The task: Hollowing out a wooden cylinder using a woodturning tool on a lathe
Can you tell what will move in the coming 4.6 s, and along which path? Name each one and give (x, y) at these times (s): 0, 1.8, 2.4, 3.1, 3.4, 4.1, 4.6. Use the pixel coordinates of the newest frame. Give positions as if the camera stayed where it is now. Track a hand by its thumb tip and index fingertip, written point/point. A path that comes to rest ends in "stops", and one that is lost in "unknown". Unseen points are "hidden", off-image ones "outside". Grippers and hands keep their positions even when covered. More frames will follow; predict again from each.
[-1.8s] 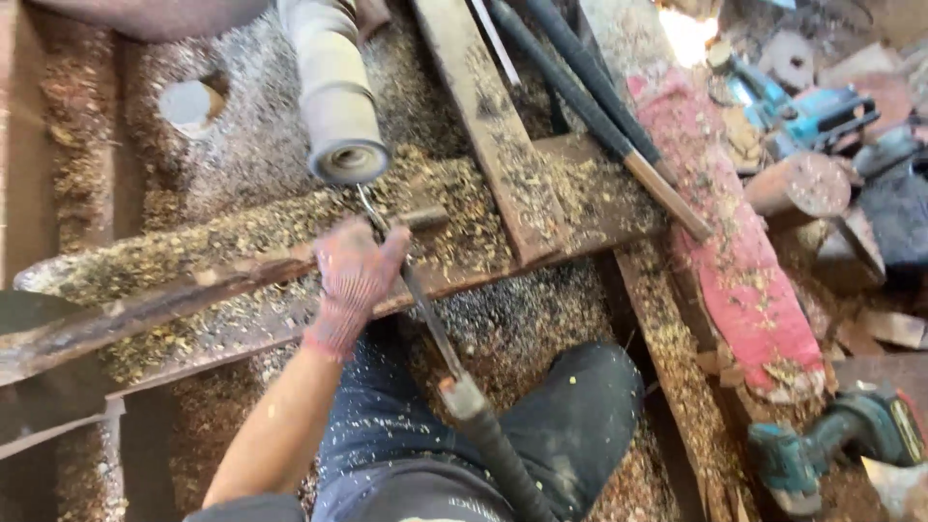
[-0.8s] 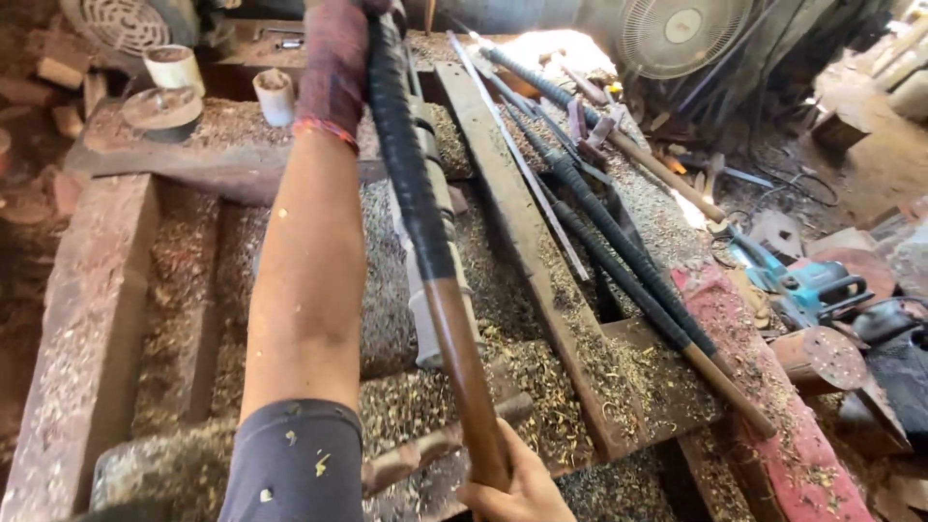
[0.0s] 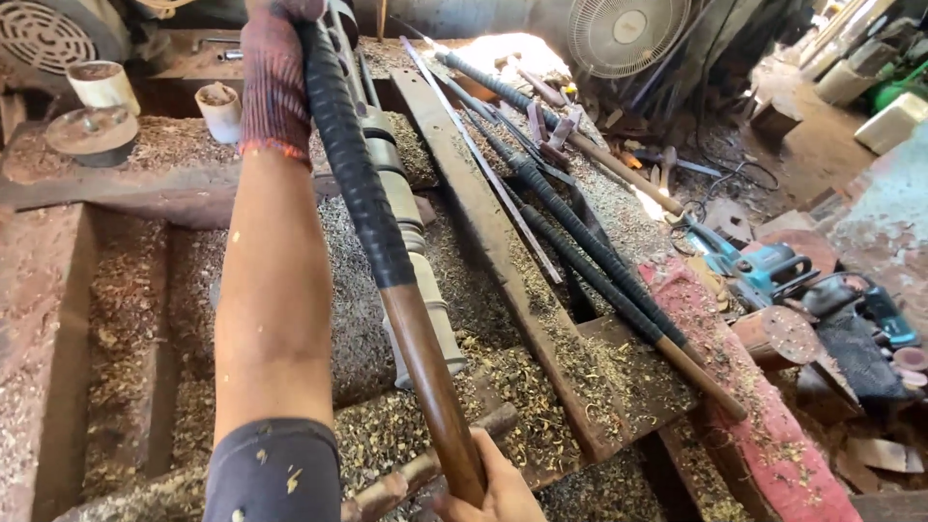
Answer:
long turning tool with black-wrapped handle: (336, 123) outside outside outside outside (504, 507) (496, 473)
wooden tool rest bar: (370, 500) outside outside hidden hidden hidden hidden
left hand: (292, 23)/(295, 33) outside/(481, 457) (9, 413)/outside (456, 509)/(475, 498) (506, 460)/(512, 471) (484, 416)/(480, 425) (480, 388)/(476, 394)
right hand: (430, 494)/(444, 443) outside/(604, 506) outside outside outside outside outside

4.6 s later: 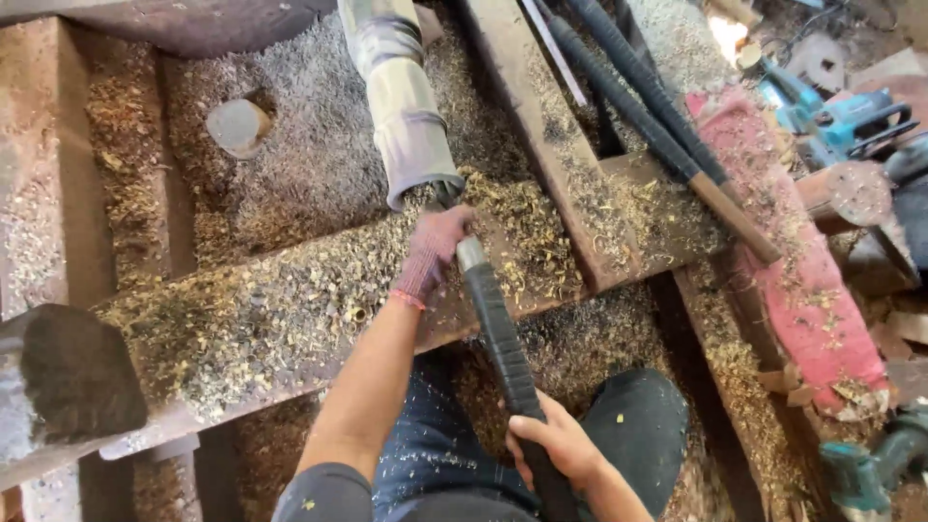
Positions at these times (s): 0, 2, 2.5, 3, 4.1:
long turning tool with black-wrapped handle: (486, 297) (578, 359) (579, 355) (570, 356) (570, 356)
left hand: (477, 221)/(472, 226) (513, 267)/(527, 238) (276, 223)/(256, 220) (298, 228)/(286, 231) (294, 229)/(288, 234)
right hand: (511, 419)/(506, 411) (576, 447)/(582, 439) (573, 368)/(601, 339) (343, 172)/(387, 162) (423, 160)/(418, 128)

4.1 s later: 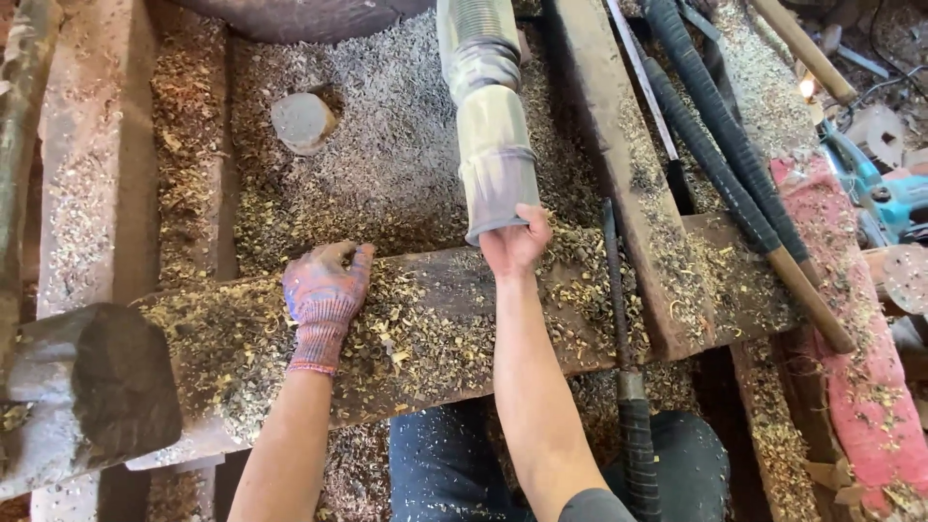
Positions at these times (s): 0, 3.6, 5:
long turning tool with black-wrapped handle: (635, 431) outside (565, 448)
wooden tool rest bar: (17, 130) (197, 110) (298, 296)
left hand: (365, 246)/(354, 247) (196, 226)/(210, 200) (520, 253)/(501, 291)
right hand: (515, 199)/(516, 167) outside outside

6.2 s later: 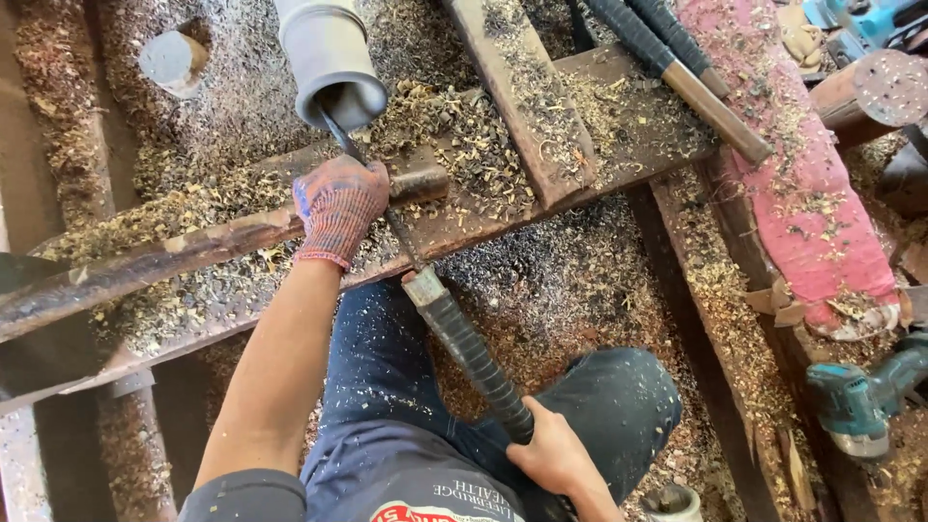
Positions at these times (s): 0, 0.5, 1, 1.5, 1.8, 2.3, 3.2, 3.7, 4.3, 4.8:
long turning tool with black-wrapped handle: (448, 323) (444, 317) (442, 309) (441, 304) (442, 300) (441, 289) (440, 273) (436, 266) (442, 280) (455, 312)
wooden tool rest bar: (203, 246) (207, 240) (203, 237) (200, 235) (199, 233) (196, 231) (191, 222) (191, 223) (199, 228) (211, 250)
left hand: (381, 161)/(362, 201) (375, 155)/(365, 196) (372, 144)/(351, 179) (367, 142)/(358, 179) (368, 137)/(361, 174) (367, 128)/(362, 165) (364, 116)/(364, 153) (365, 109)/(359, 141) (372, 130)/(368, 163) (382, 159)/(372, 201)
right hand: (516, 449)/(510, 425) (507, 441)/(506, 415) (503, 429)/(503, 402) (504, 421)/(502, 398) (502, 416)/(502, 394) (504, 406)/(501, 389) (501, 387)/(500, 375) (496, 381)/(493, 370) (505, 394)/(501, 379) (523, 435)/(519, 415)

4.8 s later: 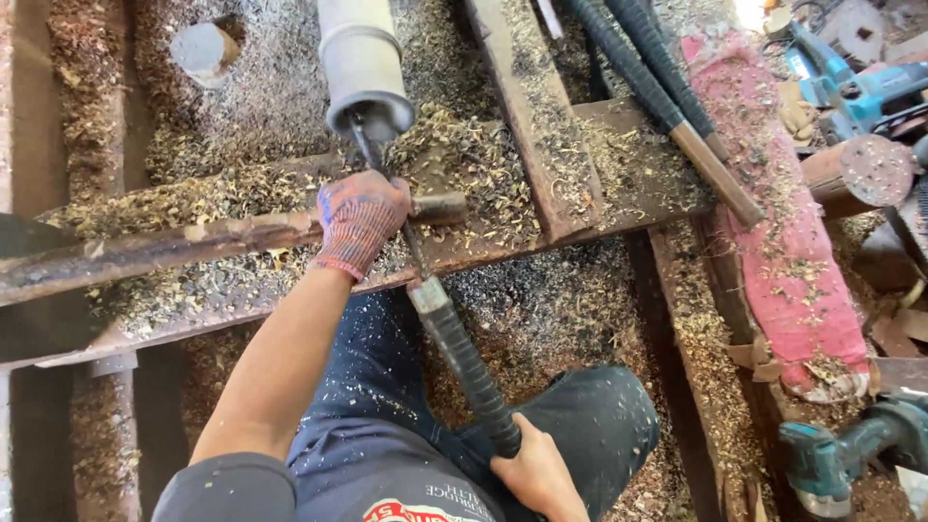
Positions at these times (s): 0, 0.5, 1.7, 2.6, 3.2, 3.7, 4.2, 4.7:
long turning tool with black-wrapped handle: (448, 331) (444, 306) (429, 272) (423, 260) (436, 281) (441, 295) (436, 277) (433, 270)
wooden tool rest bar: (218, 241) (213, 225) (212, 211) (192, 210) (207, 222) (217, 234) (213, 221) (210, 217)
left hand: (398, 175)/(382, 213) (398, 152)/(377, 187) (391, 136)/(379, 171) (391, 125)/(376, 153) (405, 145)/(388, 181) (406, 165)/(393, 202) (404, 144)/(387, 177) (395, 141)/(388, 172)
right hand: (500, 462)/(498, 440) (491, 429)/(491, 409) (477, 395)/(475, 385) (470, 384)/(470, 375) (488, 403)/(491, 395) (495, 418)/(492, 401) (488, 396)/(486, 385) (481, 389)/(481, 381)

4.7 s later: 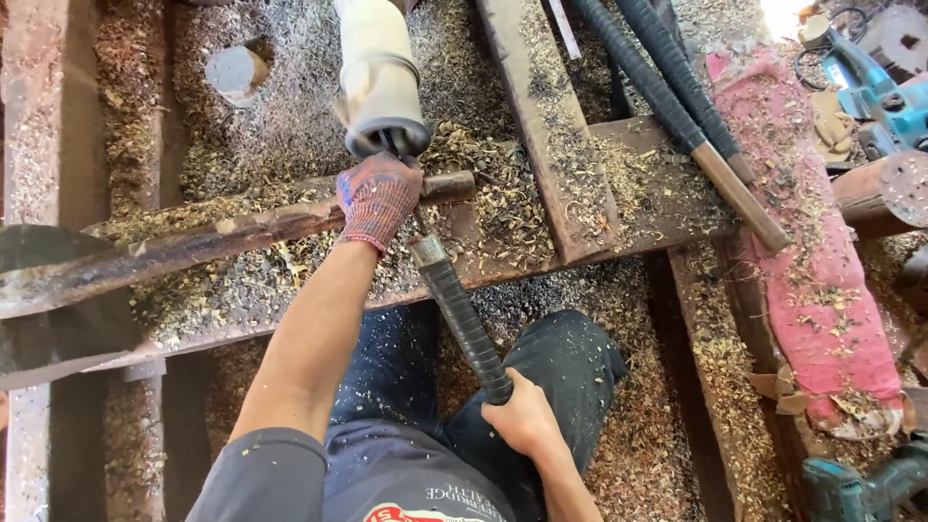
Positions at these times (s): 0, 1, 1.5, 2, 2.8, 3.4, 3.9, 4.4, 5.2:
long turning tool with black-wrapped handle: (445, 287) (437, 271) (445, 284) (457, 322) (448, 284) (439, 274) (431, 271) (442, 275) (443, 290)
wooden tool rest bar: (235, 235) (232, 228) (231, 236) (241, 259) (239, 244) (238, 233) (235, 229) (231, 228) (238, 241)
left hand: (411, 161)/(404, 190) (408, 151)/(403, 179) (421, 163)/(404, 191) (430, 198)/(414, 236) (414, 172)/(409, 200) (411, 160)/(407, 185) (411, 158)/(408, 186) (412, 156)/(407, 186) (423, 169)/(405, 205)
right hand: (490, 407)/(491, 399) (477, 393)/(477, 384) (490, 405)/(493, 396) (503, 446)/(502, 425) (492, 406)/(498, 401) (476, 396)/(482, 391) (463, 393)/(472, 392) (484, 396)/(487, 389) (487, 410)/(492, 404)

